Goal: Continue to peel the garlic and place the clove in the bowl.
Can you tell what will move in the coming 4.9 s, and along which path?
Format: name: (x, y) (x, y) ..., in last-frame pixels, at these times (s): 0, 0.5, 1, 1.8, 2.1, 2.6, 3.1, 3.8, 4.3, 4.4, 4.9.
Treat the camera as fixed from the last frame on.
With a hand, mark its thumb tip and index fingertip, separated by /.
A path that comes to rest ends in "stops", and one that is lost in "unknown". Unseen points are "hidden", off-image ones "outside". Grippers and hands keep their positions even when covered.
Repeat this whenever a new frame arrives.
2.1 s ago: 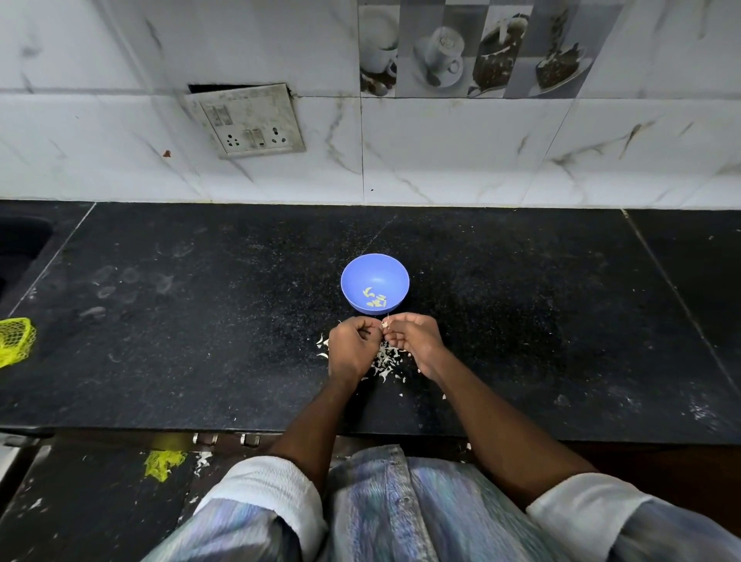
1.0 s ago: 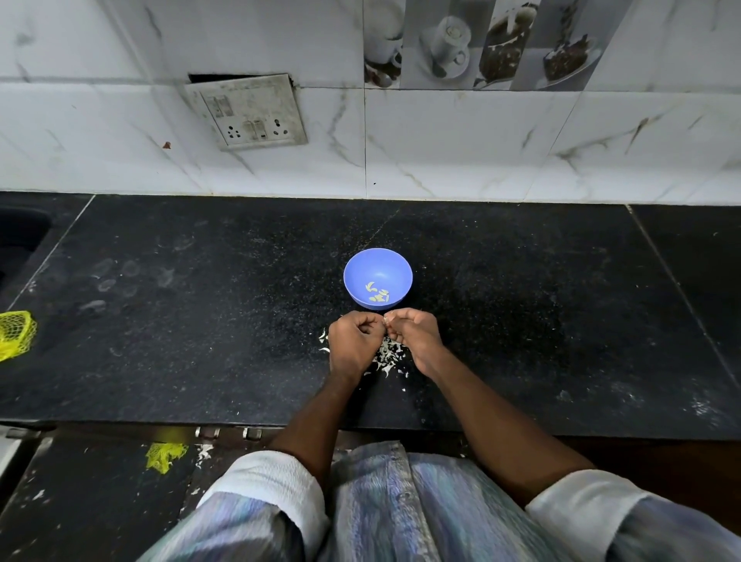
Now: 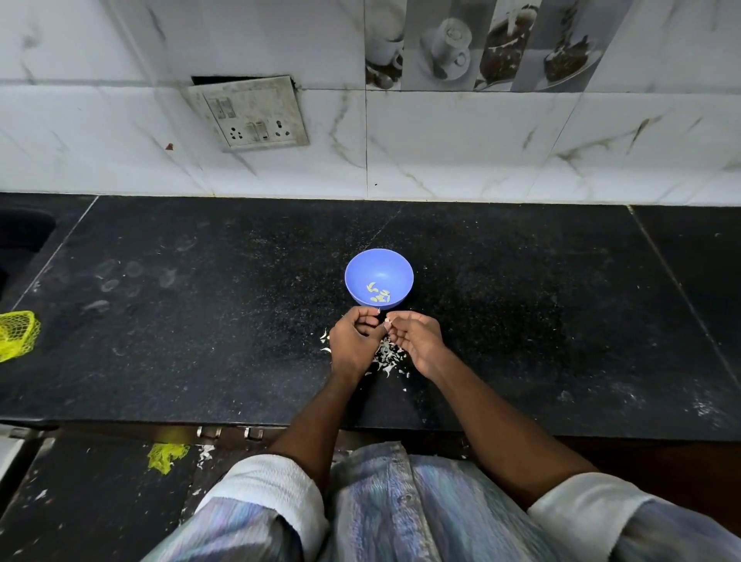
left hand: (385, 328)/(379, 319) (378, 320)/(380, 319) (368, 331)/(380, 327) (380, 321)/(382, 317) (380, 326)/(381, 321) (380, 326)/(381, 321) (379, 325)/(385, 321) (377, 328)/(380, 315) (375, 324)/(381, 321) stops

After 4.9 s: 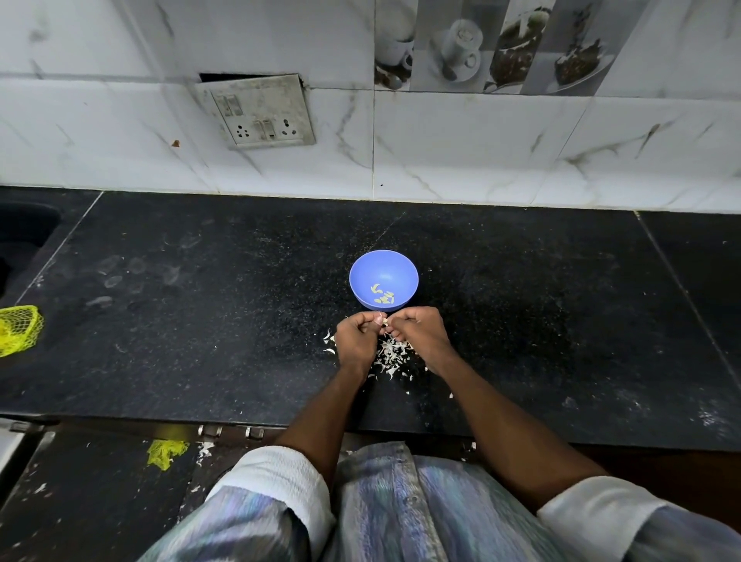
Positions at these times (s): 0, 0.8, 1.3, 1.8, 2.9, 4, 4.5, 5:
left hand: (378, 322)/(382, 318) (377, 325)/(380, 321) (381, 321)/(386, 318) (383, 322)/(390, 317) (386, 330)/(389, 328) (387, 329)/(384, 315) (387, 332)/(390, 318) (389, 336)/(391, 325)
right hand: (392, 325)/(387, 328) (390, 330)/(386, 332) (392, 323)/(390, 328) (395, 321)/(392, 329) (397, 329)/(395, 331) (409, 329)/(406, 325) (402, 337)/(396, 334) (400, 327)/(397, 330)

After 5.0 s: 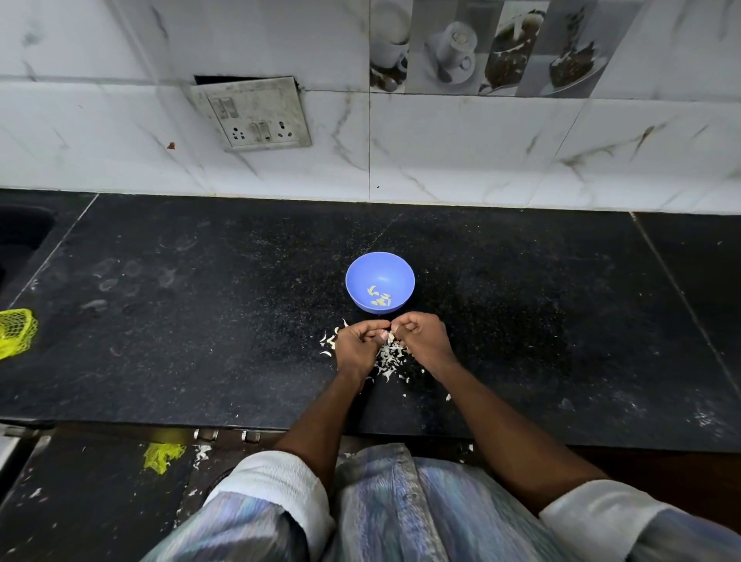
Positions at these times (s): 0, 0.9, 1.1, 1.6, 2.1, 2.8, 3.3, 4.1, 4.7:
left hand: (385, 338)/(387, 328) (376, 341)/(377, 333) (372, 344)/(372, 332) (377, 346)/(383, 336) (381, 336)/(381, 329) (379, 337)/(383, 323) (375, 332)/(385, 324) (386, 329)/(390, 333) (373, 328)/(380, 337)
right hand: (396, 329)/(393, 332) (397, 336)/(393, 337) (397, 347)/(392, 343) (394, 332)/(392, 327) (392, 332)/(392, 328) (393, 330)/(392, 327) (397, 330)/(395, 328) (398, 318)/(395, 332) (388, 319)/(392, 326)

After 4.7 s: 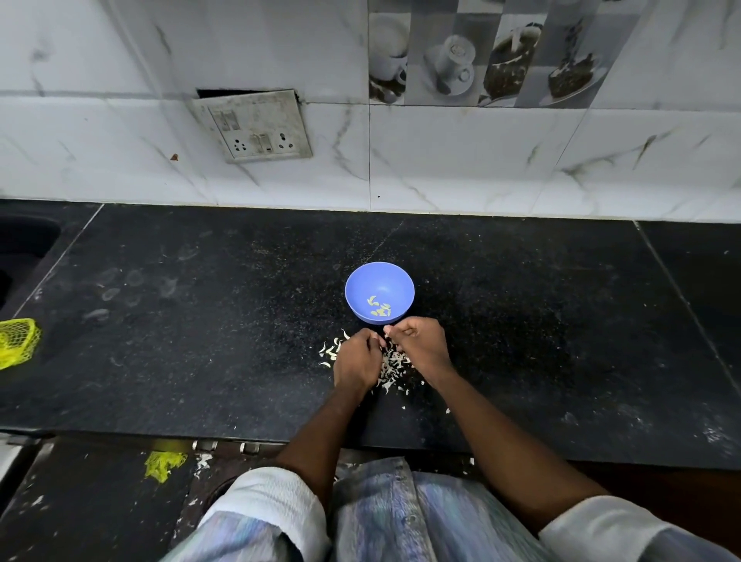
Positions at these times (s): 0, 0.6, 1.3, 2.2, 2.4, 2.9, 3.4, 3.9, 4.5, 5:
small garlic clove: (388, 335) (363, 288) hidden hidden hidden hidden hidden hidden hidden hidden
small garlic clove: hidden hidden hidden hidden hidden hidden (332, 352) (350, 341) (380, 332) (387, 334)
left hand: (372, 339)/(379, 348) (366, 352)/(378, 345) (303, 356)/(317, 340) (311, 347)/(324, 336) (334, 340)/(329, 335) (321, 338)/(331, 334) (322, 344)/(330, 340) (337, 348)/(351, 337) (378, 338)/(378, 329) (381, 338)/(385, 334)
right hand: (387, 330)/(392, 337) (402, 313)/(404, 325) (347, 357)/(333, 350) (357, 348)/(349, 342) (361, 349)/(353, 342) (354, 353)/(348, 347) (358, 358)/(349, 353) (357, 348)/(351, 343) (389, 338)/(385, 333) (394, 335)/(389, 337)

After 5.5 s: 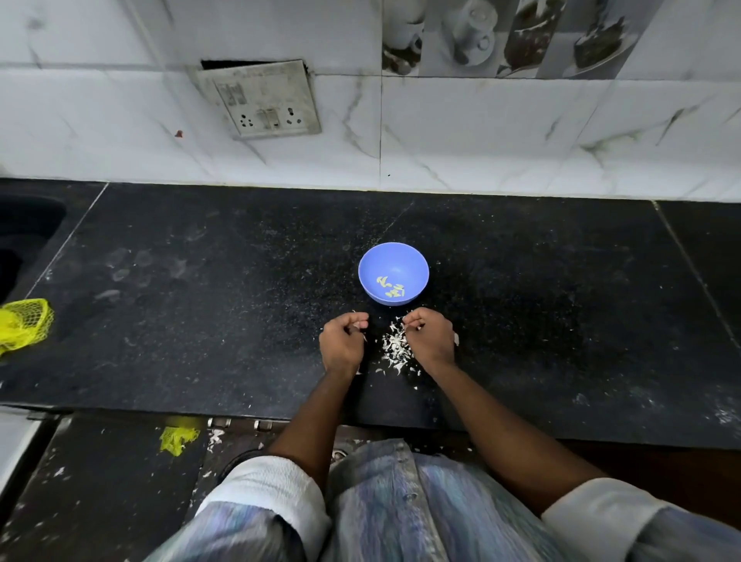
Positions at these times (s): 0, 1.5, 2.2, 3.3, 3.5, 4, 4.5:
small garlic clove: (406, 327) (360, 326) (398, 325) (408, 314) stops
left hand: (350, 331)/(365, 319) (358, 326)/(360, 324) (390, 324)/(397, 325) (395, 319)/(404, 320) (391, 315)/(394, 313) (399, 319)/(403, 319) (402, 310)/(401, 315)
right hand: (414, 331)/(405, 328) (363, 332)/(362, 327) (400, 329)/(399, 329) (411, 320)/(413, 311) (406, 321)/(407, 311) (413, 319)/(418, 313) (411, 319)/(422, 311)

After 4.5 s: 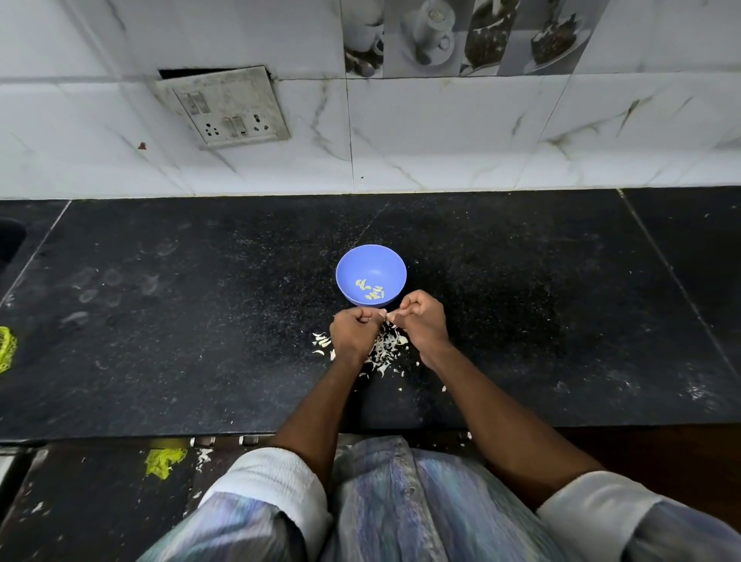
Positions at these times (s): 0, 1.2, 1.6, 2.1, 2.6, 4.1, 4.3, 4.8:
small garlic clove: (387, 315) (380, 315) (383, 313) (382, 316) (369, 311) (379, 312) stops
left hand: (382, 311)/(382, 316) (372, 312)/(376, 327) (373, 309)/(384, 317) (382, 320)/(386, 323) (367, 320)/(369, 315) (376, 319)/(378, 318) stops
right hand: (392, 321)/(402, 311) (388, 324)/(403, 315) (397, 323)/(403, 316) (393, 327)/(405, 317) (391, 318)/(401, 309) (389, 318)/(385, 318) (385, 322)/(381, 322) (391, 314)/(387, 314)

